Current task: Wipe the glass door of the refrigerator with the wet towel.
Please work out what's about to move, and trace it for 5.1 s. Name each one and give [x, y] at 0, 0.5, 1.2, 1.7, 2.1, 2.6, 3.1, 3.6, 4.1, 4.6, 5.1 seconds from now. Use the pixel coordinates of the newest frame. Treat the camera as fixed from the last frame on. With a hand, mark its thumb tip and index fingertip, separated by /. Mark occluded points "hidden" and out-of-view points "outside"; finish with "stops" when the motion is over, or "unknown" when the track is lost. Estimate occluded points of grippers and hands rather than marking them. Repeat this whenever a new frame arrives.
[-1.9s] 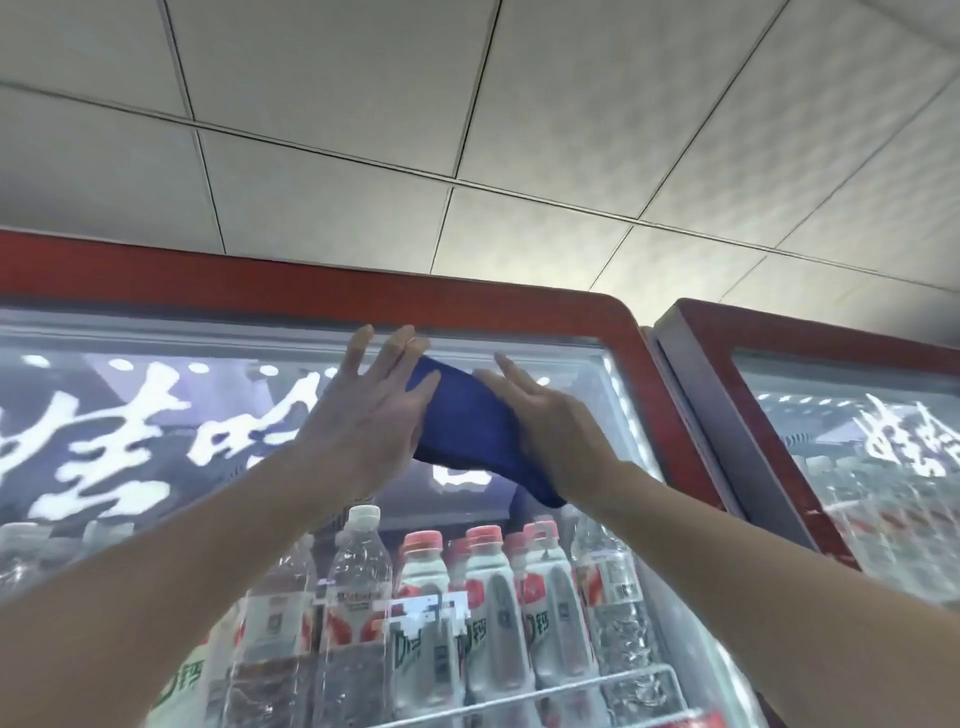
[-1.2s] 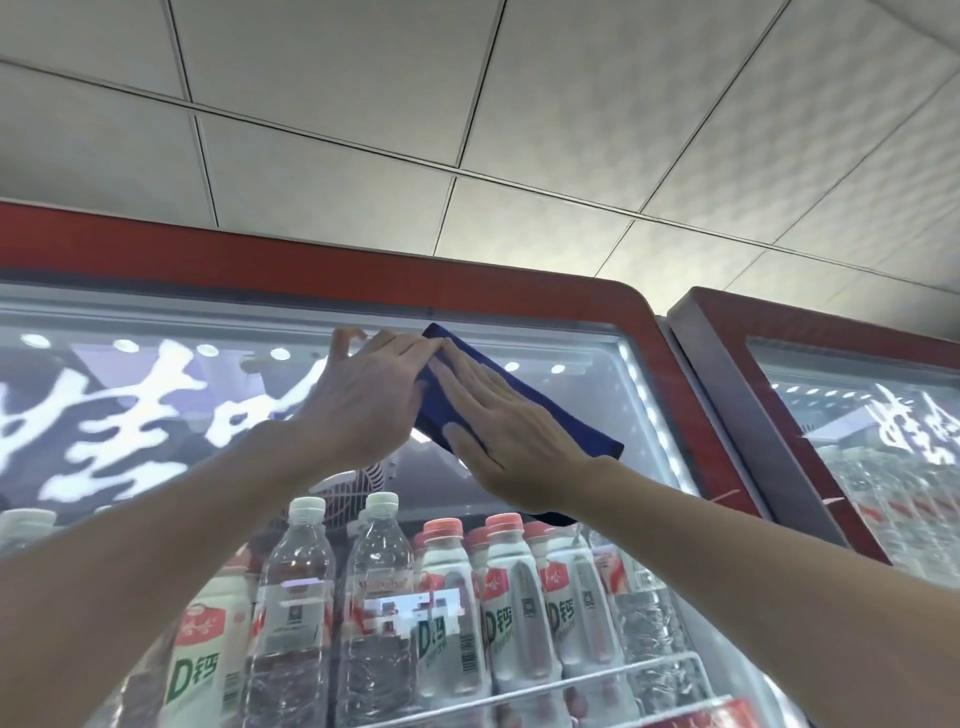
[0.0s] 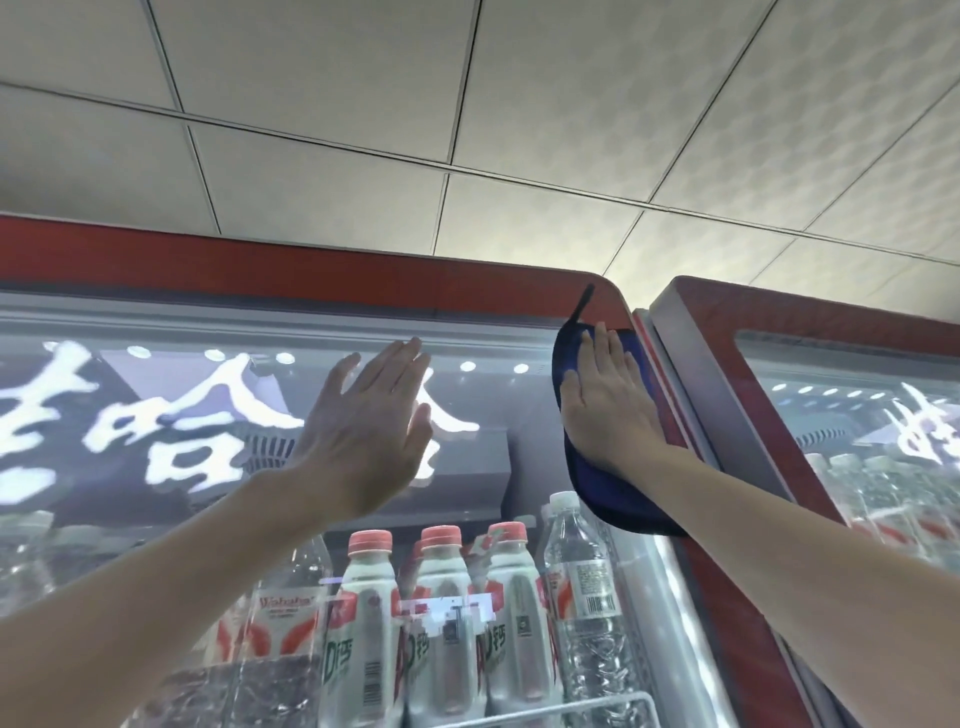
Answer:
blue towel with black trim: [615, 429] [423, 413] [462, 415] [200, 430] [128, 432] [287, 412] [159, 417] outside outside outside outside
left hand: [423, 399]/[423, 347] [269, 413]/[290, 344] [153, 410]/[185, 339] outside outside outside outside outside outside outside outside
right hand: [570, 372]/[588, 331] [366, 358]/[398, 310] [413, 352]/[442, 311] [132, 358]/[197, 306] [52, 362]/[113, 302] [225, 343]/[276, 298] [91, 340]/[156, 291] outside outside outside outside

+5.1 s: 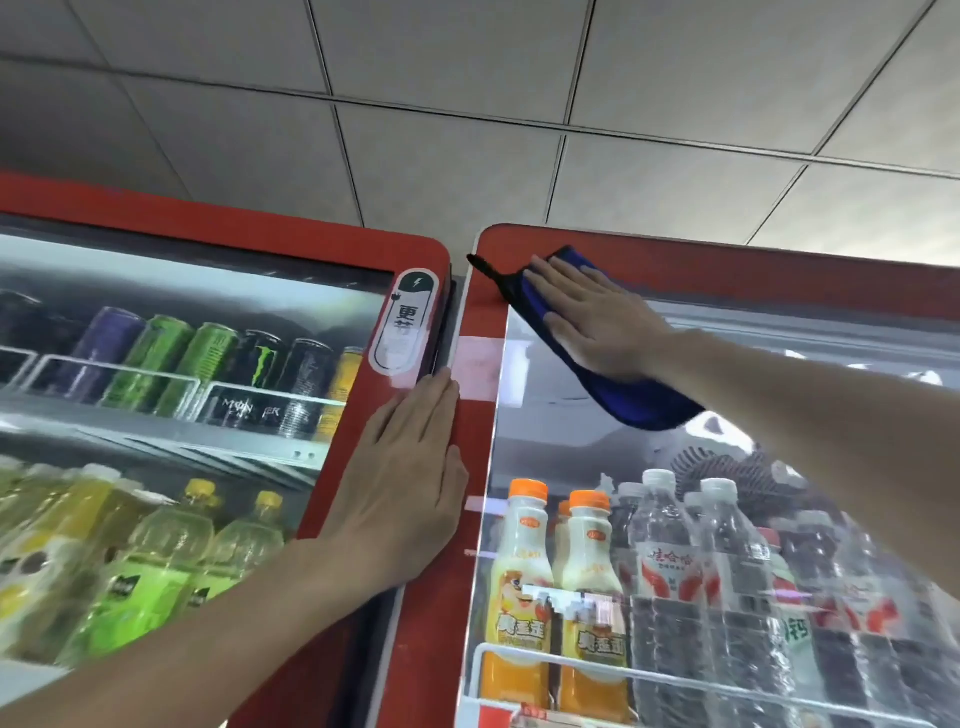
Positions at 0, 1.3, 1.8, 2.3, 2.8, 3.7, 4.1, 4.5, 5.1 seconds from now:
blue towel with black trim: [600, 339] [558, 405] [555, 564] [560, 476] [529, 622] [664, 613] [634, 578] [636, 564] [658, 568]
left hand: [456, 442]/[455, 369] [421, 511]/[433, 435] [414, 556]/[423, 502] [406, 569]/[412, 487] [402, 582]/[407, 504] [508, 565]/[480, 479] [569, 540]/[536, 455] [703, 523]/[658, 431] [745, 504]/[700, 423]
right hand: [549, 309]/[530, 264] [500, 388]/[468, 339] [486, 540]/[454, 462] [500, 448]/[474, 389] [472, 558]/[479, 471] [628, 513]/[658, 441] [600, 485]/[625, 416] [683, 494]/[647, 415] [945, 614]/[927, 520]

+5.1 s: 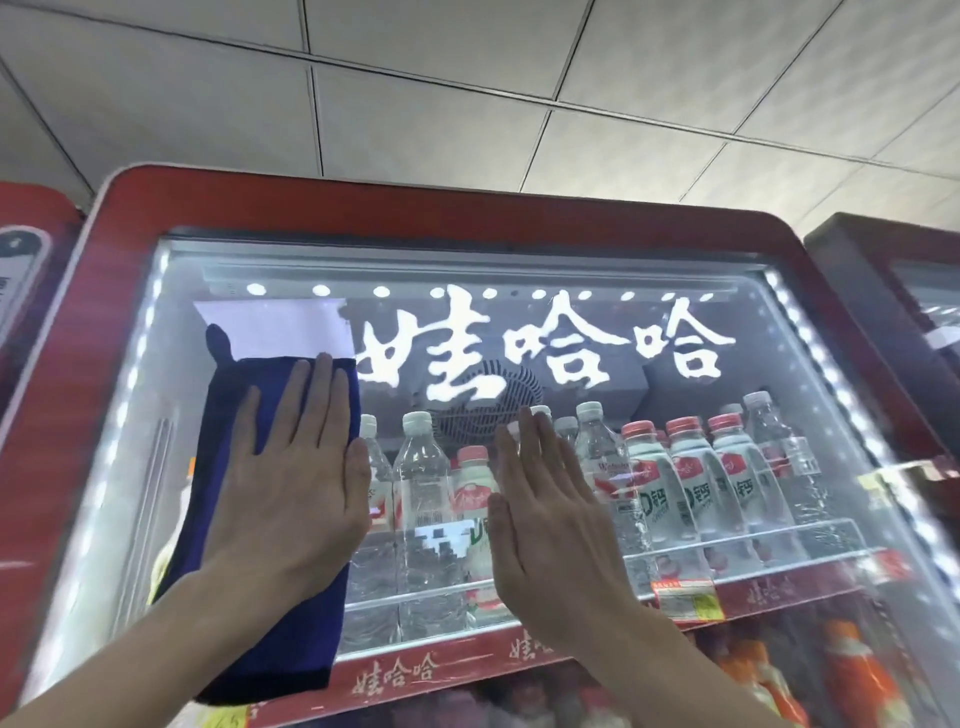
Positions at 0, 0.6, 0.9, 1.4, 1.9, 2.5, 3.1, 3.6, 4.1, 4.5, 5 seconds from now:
blue towel with black trim: [270, 518] [514, 529] [441, 510] [442, 509] [595, 511] [613, 482] [698, 459] [822, 500] [785, 417] [843, 470] [847, 455]
left hand: [355, 437]/[333, 366] [580, 459]/[554, 392] [500, 436]/[480, 370] [507, 440]/[492, 373] [654, 453]/[636, 390] [660, 420]/[628, 357] [751, 409]/[722, 349] [890, 475]/[871, 413] [851, 397]/[846, 352] [913, 457]/[916, 405] [908, 437]/[905, 390]
right hand: [498, 491]/[510, 417] [647, 512]/[637, 417] [635, 509]/[633, 431] [640, 497]/[626, 426] [738, 487]/[717, 431] [785, 503]/[763, 447] [859, 512]/[822, 460] outside/[923, 494] outside/[937, 506] outside/[954, 519] outside

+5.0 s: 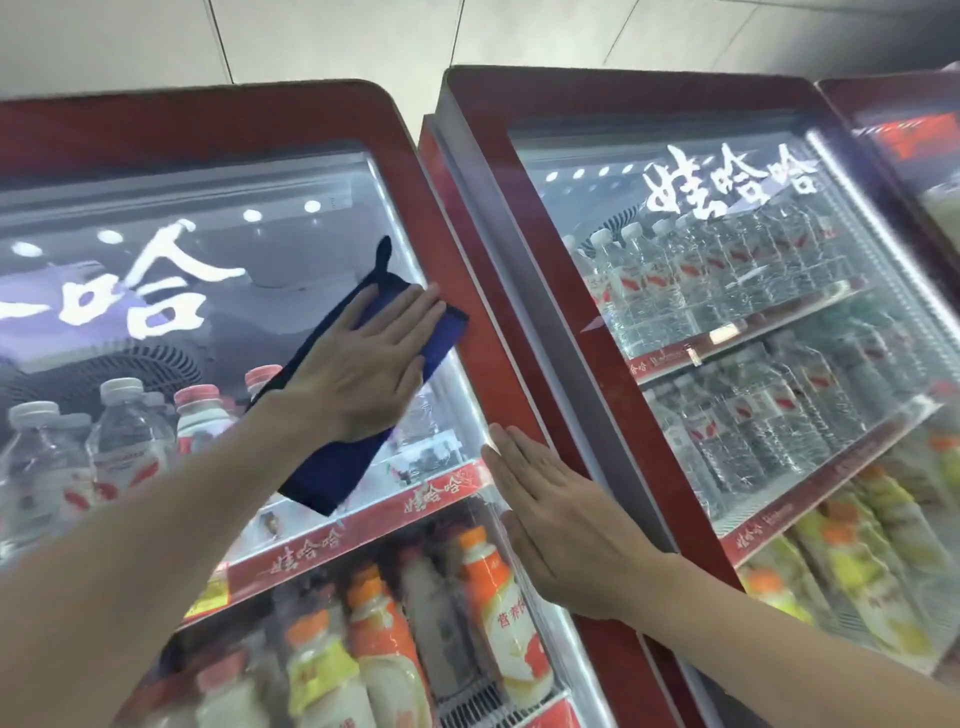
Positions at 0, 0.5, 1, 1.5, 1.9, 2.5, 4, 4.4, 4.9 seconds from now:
blue towel with black trim: [357, 387] [406, 456] [390, 414] [465, 533] [459, 501] [439, 493] [112, 651] outside [138, 581]
left hand: [420, 352]/[438, 291] [479, 430]/[490, 369] [453, 376]/[464, 319] [531, 500]/[530, 430] [475, 434]/[429, 366] [212, 564]/[210, 461] outside outside outside
right hand: [506, 506]/[490, 443] [543, 494]/[516, 451] [569, 589]/[537, 520] [596, 556]/[558, 503] [553, 502]/[523, 434] [385, 454]/[391, 389] [49, 615]/[62, 514] outside [64, 544]/[88, 448]

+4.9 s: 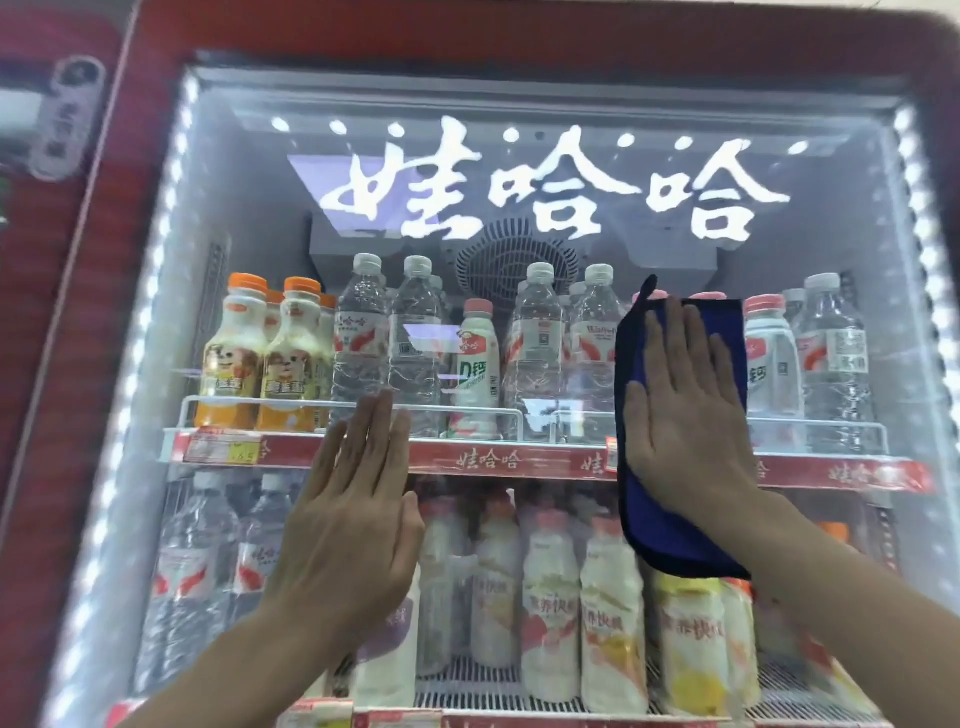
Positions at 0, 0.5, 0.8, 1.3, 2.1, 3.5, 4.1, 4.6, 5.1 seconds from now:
blue towel with black trim: [684, 435] [561, 483] [469, 543] [574, 429] [383, 511] [232, 362] [151, 572] [173, 472] [91, 711]
left hand: [411, 491]/[393, 411] [353, 503]/[345, 421] [350, 504]/[342, 422] [254, 503]/[243, 417] [194, 510]/[186, 429] [50, 561]/[43, 478] [16, 584]/[27, 500] [1, 593]/[13, 505] outside/[2, 507]
right hand: [638, 384]/[661, 318] [520, 429]/[546, 362] [421, 494]/[441, 416] [527, 375]/[554, 310] [345, 467]/[359, 392] [162, 358]/[140, 294] [82, 593]/[52, 506] [107, 482]/[82, 410] [43, 710]/[44, 608]

